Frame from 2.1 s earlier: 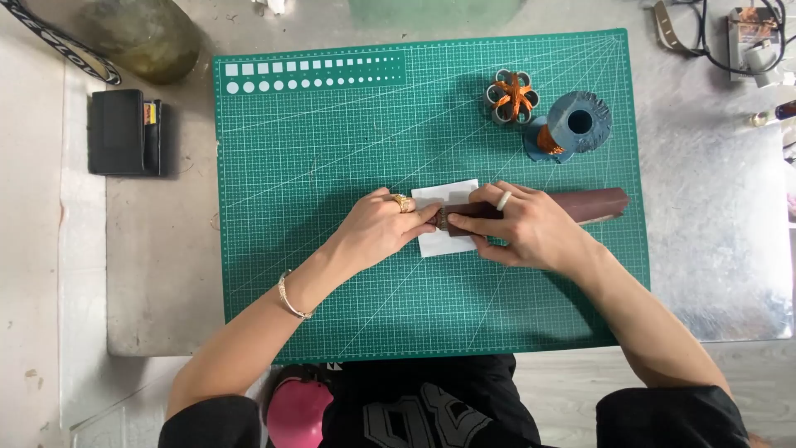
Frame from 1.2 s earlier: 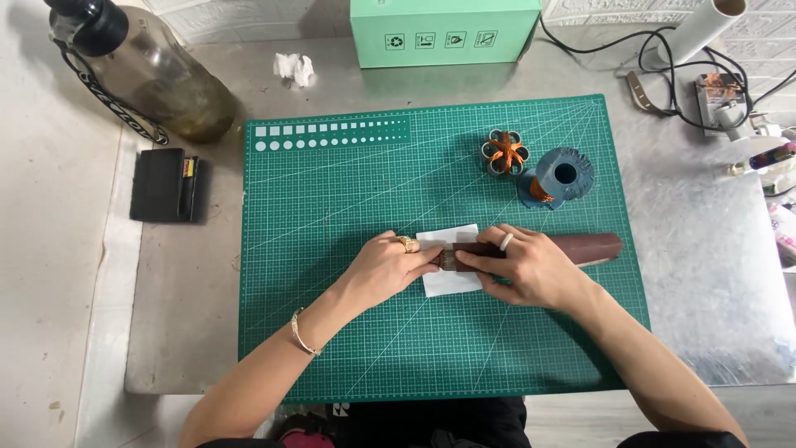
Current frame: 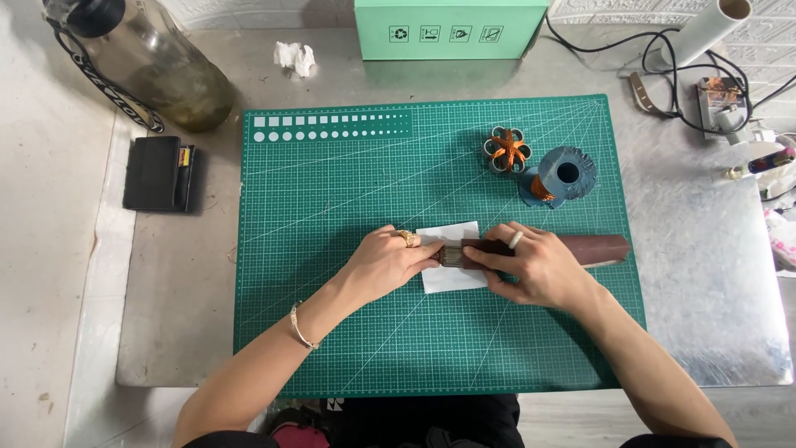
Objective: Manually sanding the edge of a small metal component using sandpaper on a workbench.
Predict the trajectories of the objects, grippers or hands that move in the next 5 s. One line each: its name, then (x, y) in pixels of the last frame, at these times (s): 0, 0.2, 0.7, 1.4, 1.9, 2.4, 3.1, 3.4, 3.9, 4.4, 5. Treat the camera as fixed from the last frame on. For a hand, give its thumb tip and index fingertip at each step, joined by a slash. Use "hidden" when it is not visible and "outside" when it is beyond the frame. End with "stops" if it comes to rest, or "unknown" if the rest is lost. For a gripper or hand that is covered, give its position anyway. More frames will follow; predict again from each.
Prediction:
folded brown sandpaper: (550, 251) (543, 253) (548, 253) (537, 248) (533, 249) (534, 251) (543, 250) (548, 248) (542, 251) (544, 253) (549, 259)
right hand: (483, 272)/(469, 259) (477, 271)/(464, 261) (484, 273)/(469, 261) (470, 269)/(455, 257) (467, 269)/(453, 258) (471, 269)/(456, 258) (480, 268)/(466, 256) (485, 266)/(472, 255) stops

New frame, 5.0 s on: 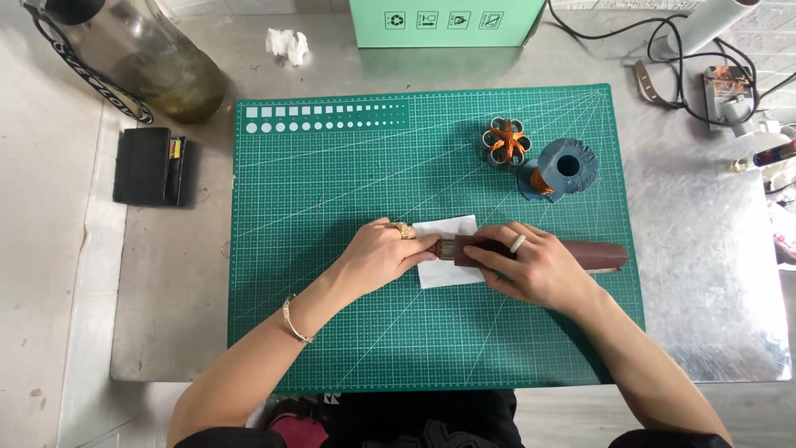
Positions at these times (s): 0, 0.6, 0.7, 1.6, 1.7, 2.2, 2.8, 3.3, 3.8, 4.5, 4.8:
right hand: (483, 263)/(469, 255) (488, 261)/(478, 255) (490, 260)/(485, 260) (478, 268)/(472, 251) (477, 268)/(472, 252) (479, 266)/(476, 257) stops

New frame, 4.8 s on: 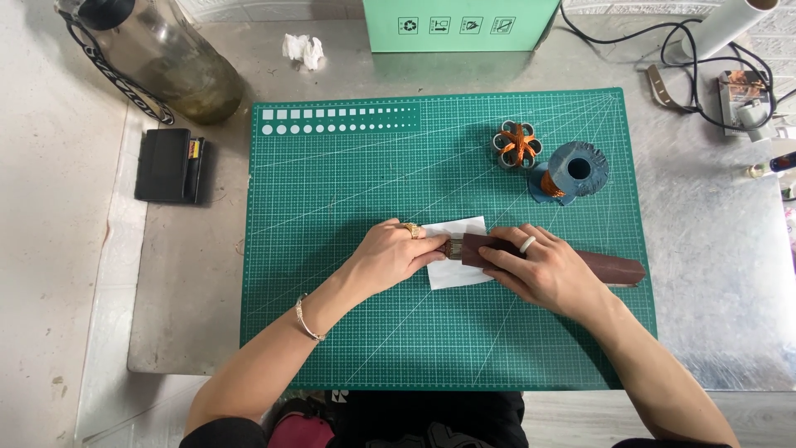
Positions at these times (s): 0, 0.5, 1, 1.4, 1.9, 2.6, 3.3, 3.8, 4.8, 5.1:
folded brown sandpaper: (555, 260) (555, 260) (556, 261) (556, 260) (555, 261) (549, 258) (554, 256) (540, 250) (548, 251) (552, 251)
right hand: (487, 266)/(485, 257) (488, 267)/(485, 256) (487, 268)/(484, 257) (488, 267)/(485, 256) (487, 267)/(484, 256) (482, 263)/(474, 247) (492, 265)/(480, 254) (478, 265)/(465, 256) (482, 266)/(467, 256) (485, 262)/(472, 255)

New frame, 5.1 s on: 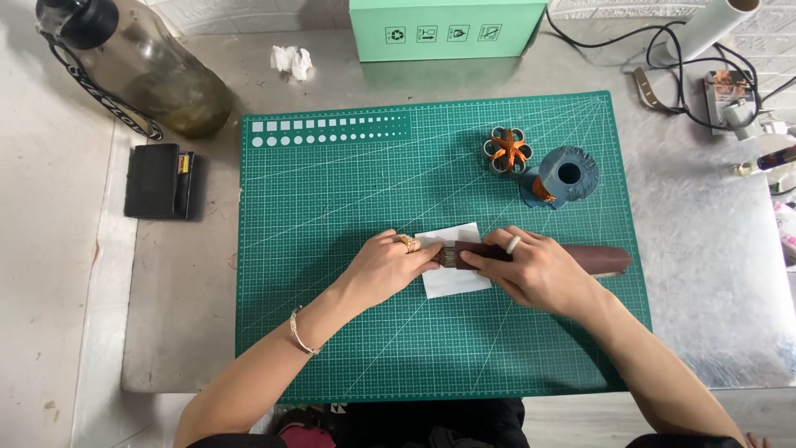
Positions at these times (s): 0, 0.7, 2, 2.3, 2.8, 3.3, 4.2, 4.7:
folded brown sandpaper: (547, 258) (547, 258) (542, 260) (527, 255) (528, 257) (538, 259) stops
right hand: (481, 271)/(467, 263) (486, 273)/(472, 267) (482, 271)/(472, 267) (464, 267)/(453, 263) (468, 271)/(453, 262) stops

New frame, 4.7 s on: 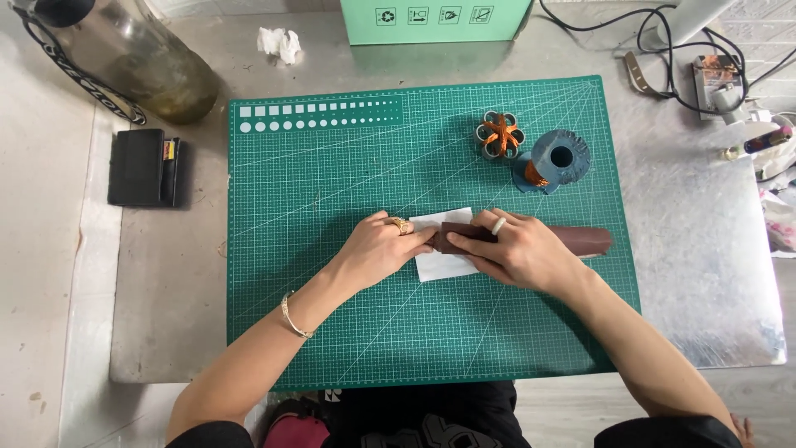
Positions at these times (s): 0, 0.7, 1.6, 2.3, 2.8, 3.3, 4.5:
folded brown sandpaper: (530, 240) (538, 238) (540, 238) (527, 236) (525, 236) (529, 237) (564, 243)
small metal motor rotor: (439, 240) (443, 240) (445, 238) (435, 239) (434, 240) (438, 239) (455, 238)
right hand: (468, 254)/(457, 244) (476, 255)/(462, 243) (477, 255)/(464, 243) (468, 254)/(454, 243) (467, 254)/(453, 244) (469, 254)/(455, 244) (499, 251)/(486, 239)

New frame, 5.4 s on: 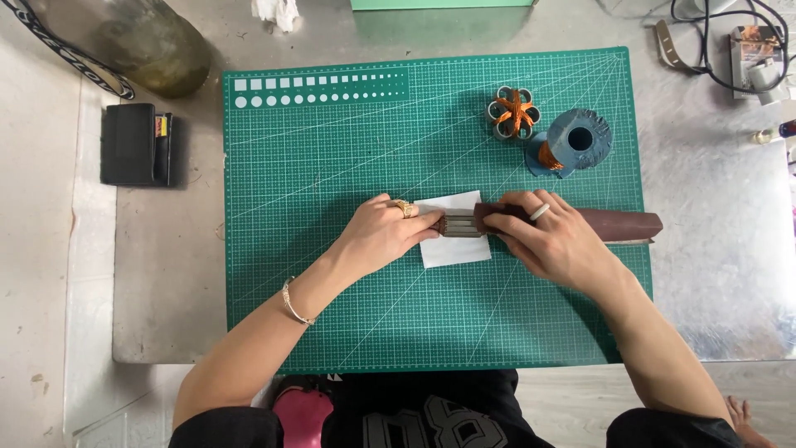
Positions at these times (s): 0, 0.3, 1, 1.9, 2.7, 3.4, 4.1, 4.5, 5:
folded brown sandpaper: (570, 223) (576, 224) (587, 212) (563, 214) (557, 217) (553, 213) (542, 215) (540, 216) (554, 217)
small metal motor rotor: (461, 225) (460, 224) (464, 222) (449, 216) stops
left hand: (436, 234)/(439, 216) (435, 234)/(440, 216) (439, 227)/(438, 214) (425, 224)/(422, 212) stops
right hand: (504, 233)/(487, 220) (503, 231)/(490, 227) (521, 208)/(511, 199) (496, 219)/(481, 205) (486, 232)/(469, 220) (482, 229)/(467, 218) (472, 234)/(458, 224) (472, 235)/(457, 223) (478, 238)/(462, 225)

